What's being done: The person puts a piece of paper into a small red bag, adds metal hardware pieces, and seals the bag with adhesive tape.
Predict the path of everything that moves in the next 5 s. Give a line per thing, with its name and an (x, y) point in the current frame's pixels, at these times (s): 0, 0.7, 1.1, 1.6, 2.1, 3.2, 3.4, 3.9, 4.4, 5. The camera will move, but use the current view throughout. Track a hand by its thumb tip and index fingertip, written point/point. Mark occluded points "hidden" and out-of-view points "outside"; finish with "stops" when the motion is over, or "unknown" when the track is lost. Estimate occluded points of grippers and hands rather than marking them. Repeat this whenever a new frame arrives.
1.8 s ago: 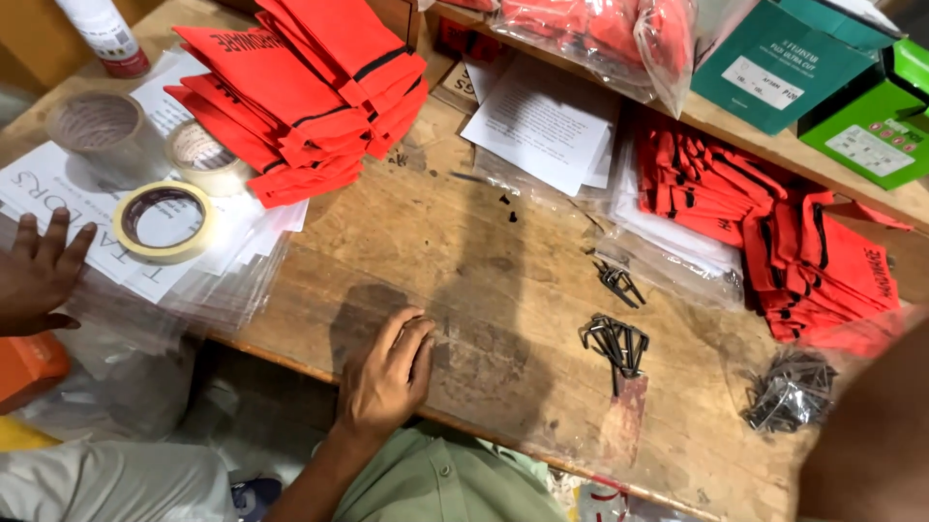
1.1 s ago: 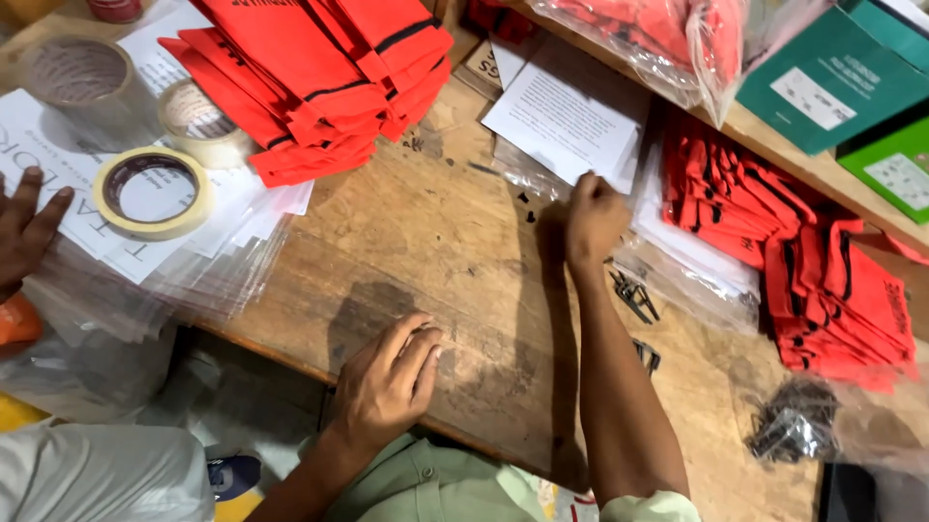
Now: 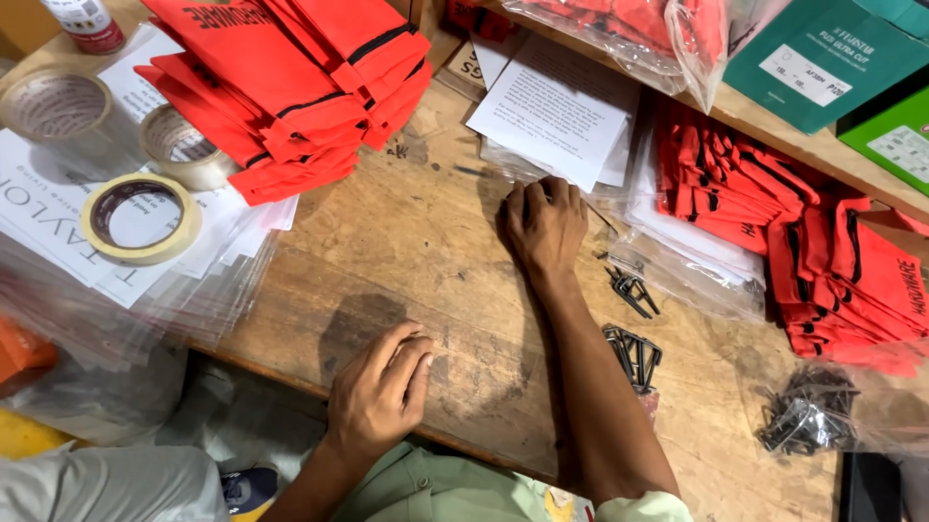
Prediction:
white printed paper sheet: (552, 113) (552, 113) (552, 113) (554, 89) (563, 95) (554, 103) stops
right hand: (519, 189)/(531, 195) (497, 141)/(485, 106) (490, 147)/(475, 114) (487, 136)/(483, 111) (503, 108)/(493, 87) (525, 145)/(521, 123) (504, 140)/(501, 103) (481, 143)/(474, 113) (510, 138)/(501, 111) (600, 196)/(593, 155)

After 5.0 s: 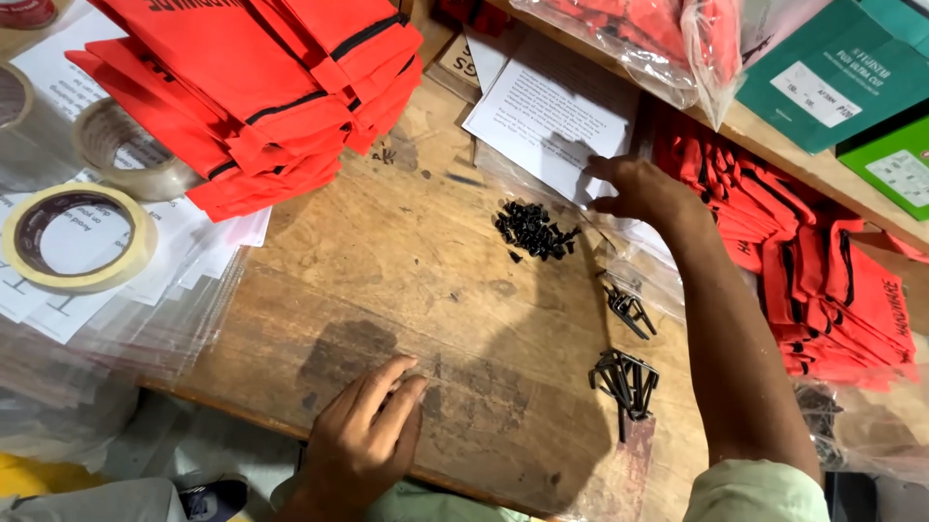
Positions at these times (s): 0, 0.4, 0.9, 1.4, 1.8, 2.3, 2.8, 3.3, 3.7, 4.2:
left hand: (412, 401)/(417, 382) (412, 399)/(415, 381) (411, 397)/(414, 378) (408, 398)/(412, 382) (411, 400)/(412, 383) (411, 399)/(412, 383) (413, 408)/(415, 394) (475, 266)/(478, 257) (523, 136)/(518, 141) (525, 138)/(522, 136)
right hand: (593, 207)/(587, 162) (594, 204)/(583, 174) (595, 203)/(582, 168) (596, 202)/(586, 169) (597, 202)/(590, 169) (599, 181)/(589, 171) (532, 175)/(549, 166) (551, 130)/(555, 123) (532, 158)/(527, 142) (538, 161)/(538, 133)

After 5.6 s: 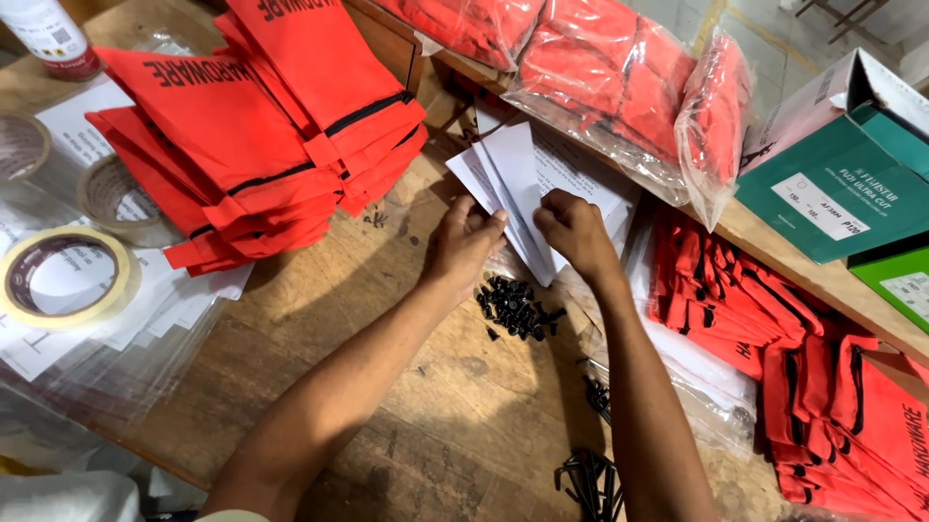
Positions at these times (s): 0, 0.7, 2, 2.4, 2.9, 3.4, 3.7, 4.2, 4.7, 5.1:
white printed paper sheet: (520, 188) (533, 181) (324, 417) (314, 461) (279, 516) outside (325, 482) (307, 449) stops
left hand: (505, 218)/(497, 199) (486, 199)/(473, 199) (179, 473)/(126, 416) (177, 488)/(182, 448) (174, 503)/(191, 457) (192, 496)/(198, 472) (207, 492)/(215, 441) (238, 471)/(195, 405) (243, 461)/(179, 399) (241, 453)/(192, 396)
right hand: (542, 213)/(543, 219) (499, 240)/(500, 225) (453, 393)/(472, 345) (483, 440)/(476, 400) (470, 513)/(461, 417) outside/(383, 502) outside/(441, 441) (420, 517)/(377, 465) outside/(345, 481) outside/(324, 480)

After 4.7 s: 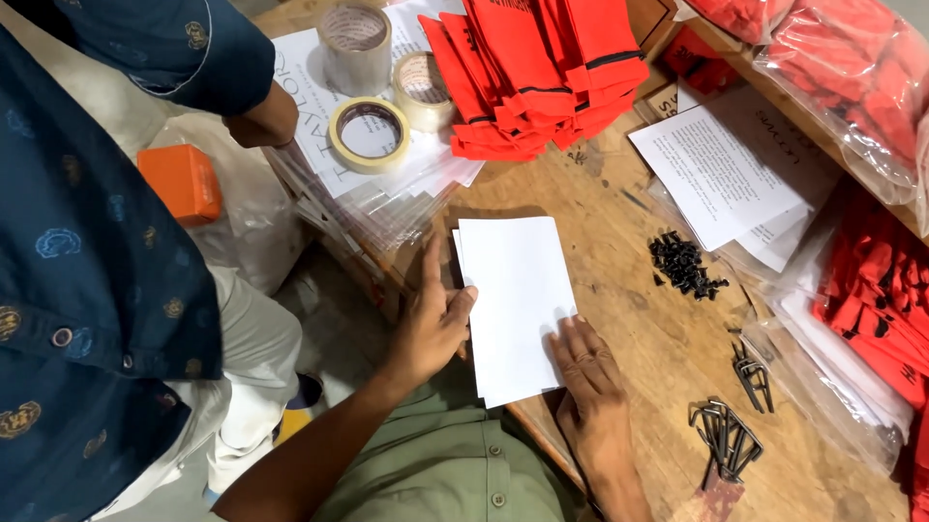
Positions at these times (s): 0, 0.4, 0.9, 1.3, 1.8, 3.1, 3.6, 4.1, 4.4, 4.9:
white printed paper sheet: (517, 307) (517, 310) (516, 310) (516, 311) (513, 309) (517, 316) (520, 311) (520, 302) (578, 240) (534, 230)
left hand: (474, 295)/(436, 236) (472, 290)/(437, 240) (475, 288)/(441, 238) (474, 286)/(442, 236) (480, 302)/(493, 270) (475, 305)/(502, 278) (461, 303)/(498, 277) (465, 308)/(499, 282) (537, 348)/(548, 302) (505, 324)/(507, 299)
right hand: (574, 391)/(554, 332) (552, 387)/(534, 328) (547, 388)/(526, 327) (547, 392)/(521, 331) (543, 399)/(526, 334) (573, 418)/(584, 374) (550, 290)/(563, 272) (549, 285)/(546, 268) (600, 273)/(593, 262) (550, 291)/(566, 238)

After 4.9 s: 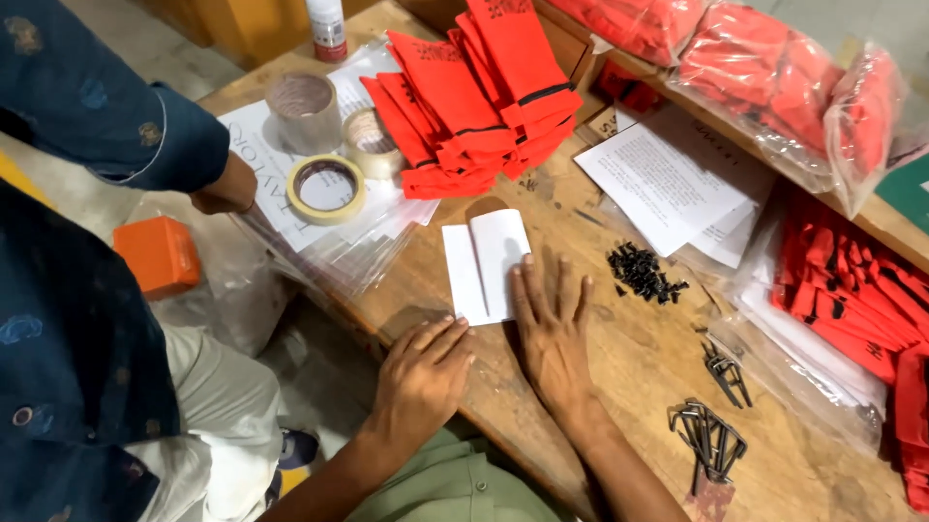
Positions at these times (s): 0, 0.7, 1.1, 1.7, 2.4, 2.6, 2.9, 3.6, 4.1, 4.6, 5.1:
white printed paper sheet: (488, 267) (484, 266) (485, 267) (486, 265) (488, 264) (493, 262) (485, 261) (486, 269) (476, 259) (484, 253) (528, 311)
left hand: (470, 360)/(469, 336) (468, 349)/(462, 334) (470, 349)/(463, 333) (471, 349)/(463, 331) (472, 349)/(481, 314) (480, 345)/(484, 318) (500, 333)/(498, 319) (507, 265)/(488, 258) (484, 273)/(475, 259) (489, 275)/(481, 261) (501, 274)/(500, 274)
right hand: (514, 321)/(519, 270) (493, 320)/(478, 280) (493, 324)/(474, 279) (496, 324)/(473, 278) (525, 310)/(554, 254) (537, 314)/(550, 271) (527, 328)/(533, 299) (528, 330)/(533, 305) (513, 249)/(509, 213) (519, 298)/(537, 276) (576, 301)/(588, 275)

